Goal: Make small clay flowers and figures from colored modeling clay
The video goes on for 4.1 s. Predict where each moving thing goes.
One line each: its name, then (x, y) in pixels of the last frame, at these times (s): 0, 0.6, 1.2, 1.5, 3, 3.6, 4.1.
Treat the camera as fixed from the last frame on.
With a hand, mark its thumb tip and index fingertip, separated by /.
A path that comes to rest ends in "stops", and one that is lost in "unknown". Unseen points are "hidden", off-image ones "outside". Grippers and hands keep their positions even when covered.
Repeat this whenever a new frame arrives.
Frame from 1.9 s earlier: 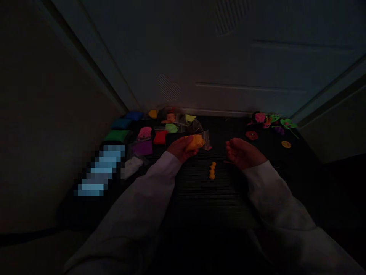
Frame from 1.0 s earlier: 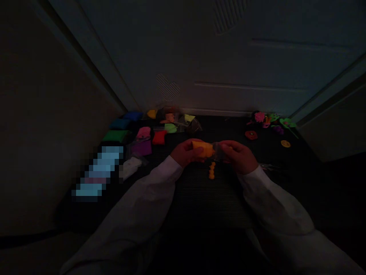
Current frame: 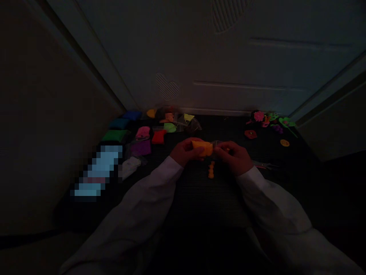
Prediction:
bag of orange clay: (203, 148) (203, 146) (201, 145) (201, 145) (149, 126) stops
left hand: (205, 149)/(202, 142) (203, 147)/(201, 141) (202, 146)/(199, 139) (201, 145)/(198, 139) (158, 128)/(143, 115) (198, 150)/(203, 142) (198, 150)/(203, 143)
right hand: (216, 149)/(216, 150) (216, 151)/(214, 151) (214, 153)/(213, 153) (214, 153)/(213, 153) (220, 146)/(226, 151) (218, 148)/(222, 149) (219, 148)/(220, 147)

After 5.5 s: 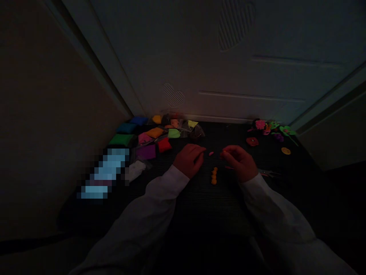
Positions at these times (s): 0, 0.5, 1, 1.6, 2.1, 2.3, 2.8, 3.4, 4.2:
right hand: (223, 153)/(224, 151) (224, 153)/(221, 152) (226, 151)/(221, 153) (229, 150)/(223, 156) (220, 158)/(222, 156) (227, 152)/(221, 158) (225, 155)/(218, 150) (226, 153)/(219, 150) (234, 194)/(229, 189)

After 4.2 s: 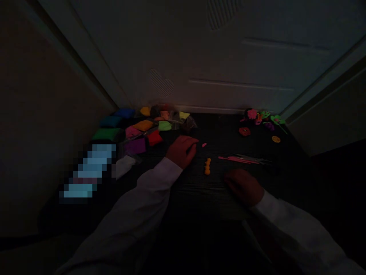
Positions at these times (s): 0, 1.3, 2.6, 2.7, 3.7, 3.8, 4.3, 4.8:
small piece of orange clay: hidden hidden (219, 179) hidden hidden hidden hidden (222, 169)
right hand: (227, 183)/(222, 179) (227, 199)/(222, 174) (225, 199)/(219, 177) (225, 196)/(220, 174) (227, 197)/(218, 174) (227, 194)/(219, 173) (228, 194)/(218, 173) (228, 175)/(227, 166)

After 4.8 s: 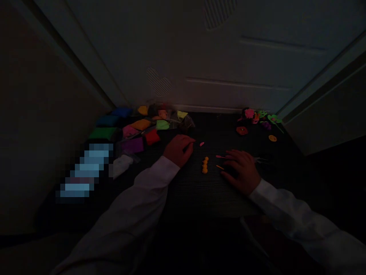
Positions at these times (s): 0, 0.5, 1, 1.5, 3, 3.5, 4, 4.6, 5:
right hand: (225, 174)/(224, 165) (225, 179)/(225, 176) (221, 195)/(217, 170) (221, 195)/(218, 170) (220, 196)/(217, 172) (219, 194)/(217, 171) (222, 189)/(222, 166) (220, 193)/(218, 171) (219, 194)/(217, 172)

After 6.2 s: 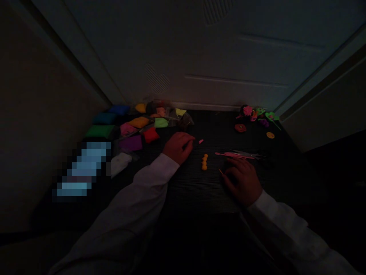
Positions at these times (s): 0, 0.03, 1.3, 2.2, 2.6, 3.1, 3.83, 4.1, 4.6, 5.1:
right hand: (226, 176)/(226, 174) (226, 177)/(226, 173) (222, 186)/(222, 165) (220, 190)/(220, 167) stops

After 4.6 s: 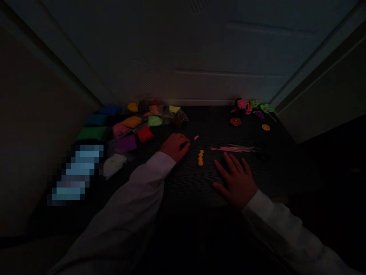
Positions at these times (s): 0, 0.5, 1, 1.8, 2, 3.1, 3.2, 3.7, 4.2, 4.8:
black-handled scissors: (251, 148) (251, 148) (251, 148) (251, 148) (251, 148) (246, 144) (245, 144) (241, 139) stops
pink sculpting tools: (230, 149) (230, 149) (230, 149) (230, 149) (230, 149) (230, 149) (230, 149) (228, 146) (235, 143) (236, 143)
left hand: (190, 145)/(191, 143) (190, 145)/(190, 143) (190, 145)/(190, 143) (190, 145)/(190, 143) (190, 145)/(190, 143) (189, 144)/(190, 142) (188, 144)/(190, 142) (201, 151)/(202, 147) (234, 170)/(227, 167) (230, 164)/(226, 163)

